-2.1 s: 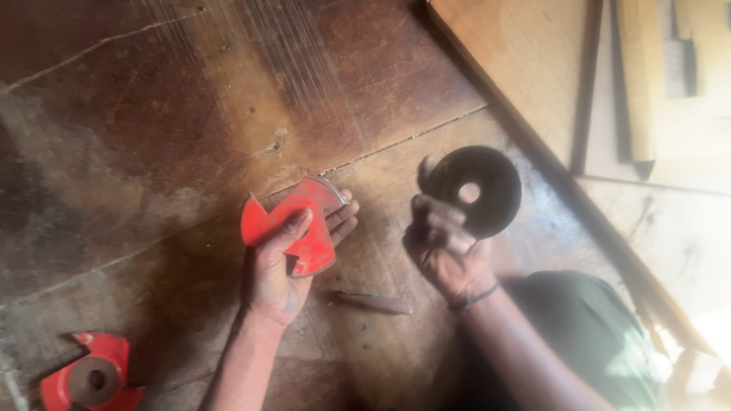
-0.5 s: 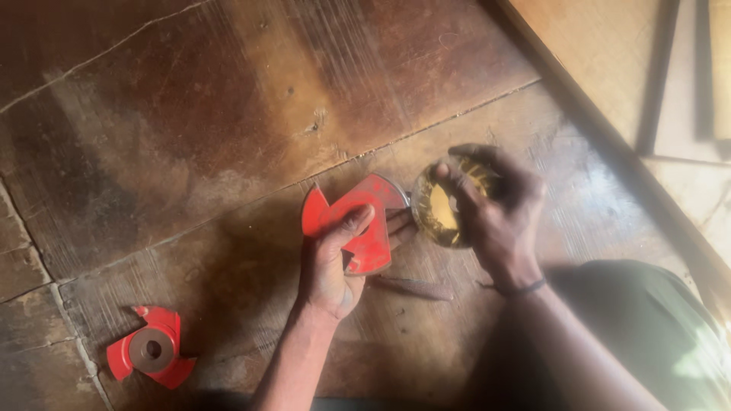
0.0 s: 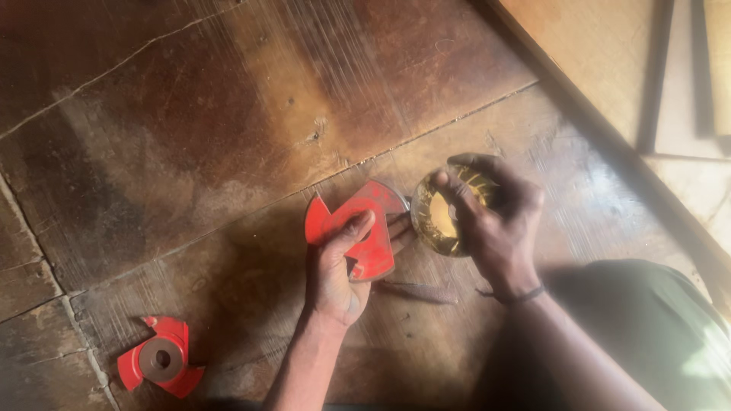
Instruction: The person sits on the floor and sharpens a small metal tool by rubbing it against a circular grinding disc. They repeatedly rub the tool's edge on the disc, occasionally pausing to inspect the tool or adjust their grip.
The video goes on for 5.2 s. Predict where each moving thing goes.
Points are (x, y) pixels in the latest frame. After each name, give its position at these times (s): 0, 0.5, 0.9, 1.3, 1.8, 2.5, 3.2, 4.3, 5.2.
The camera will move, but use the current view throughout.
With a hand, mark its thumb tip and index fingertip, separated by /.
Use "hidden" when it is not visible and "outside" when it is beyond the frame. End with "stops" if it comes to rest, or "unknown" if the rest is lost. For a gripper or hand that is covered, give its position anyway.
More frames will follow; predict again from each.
black and yellow grinding disc: (458, 208) (458, 206) (460, 188) (460, 196) (463, 201) (463, 195) (461, 178) (464, 196) (471, 198)
left hand: (362, 216)/(362, 199) (362, 213)/(365, 191) (362, 215)/(367, 196) (362, 218)/(369, 196) (365, 213)/(371, 192) (366, 216)/(371, 194) (366, 215)/(368, 196) (366, 216)/(373, 196) (367, 215)/(384, 191)
right hand: (438, 158)/(452, 143) (437, 155)/(452, 140) (443, 157)/(454, 145) (445, 159)/(454, 147) (445, 157)/(459, 143) (448, 159)/(456, 146) (450, 161)/(461, 149) (450, 165)/(456, 156) (464, 160)/(473, 151)

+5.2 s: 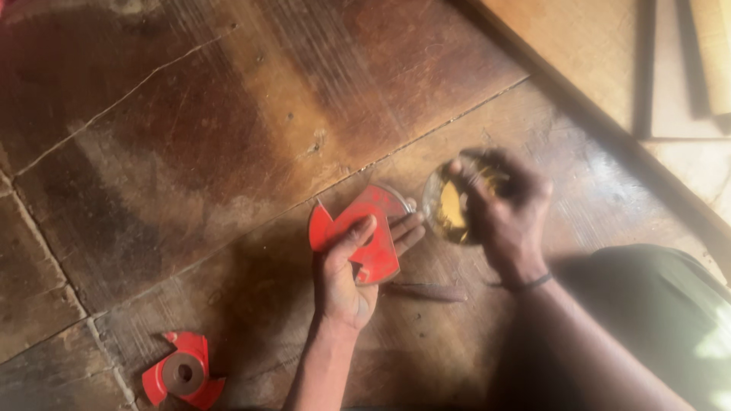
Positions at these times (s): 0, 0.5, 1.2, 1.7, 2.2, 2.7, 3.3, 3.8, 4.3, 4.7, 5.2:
black and yellow grinding disc: (468, 200) (461, 204) (461, 194) (457, 206) (461, 211) (469, 201) (461, 190) (460, 191) (460, 190) (460, 214) (462, 215)
left hand: (365, 223)/(383, 198) (362, 224)/(363, 200) (367, 223)/(369, 200) (365, 225)/(367, 205) (372, 229)/(378, 204) (368, 227)/(371, 205) (367, 229)/(362, 211) (367, 225)/(364, 207) (368, 225)/(368, 209) (371, 226)/(376, 204) (371, 228)/(380, 205)
right hand: (458, 163)/(467, 153) (445, 176)/(452, 162) (446, 166)/(457, 152) (440, 168)/(452, 155) (444, 166)/(453, 152) (456, 168)/(463, 155) (443, 169)/(453, 158) stops

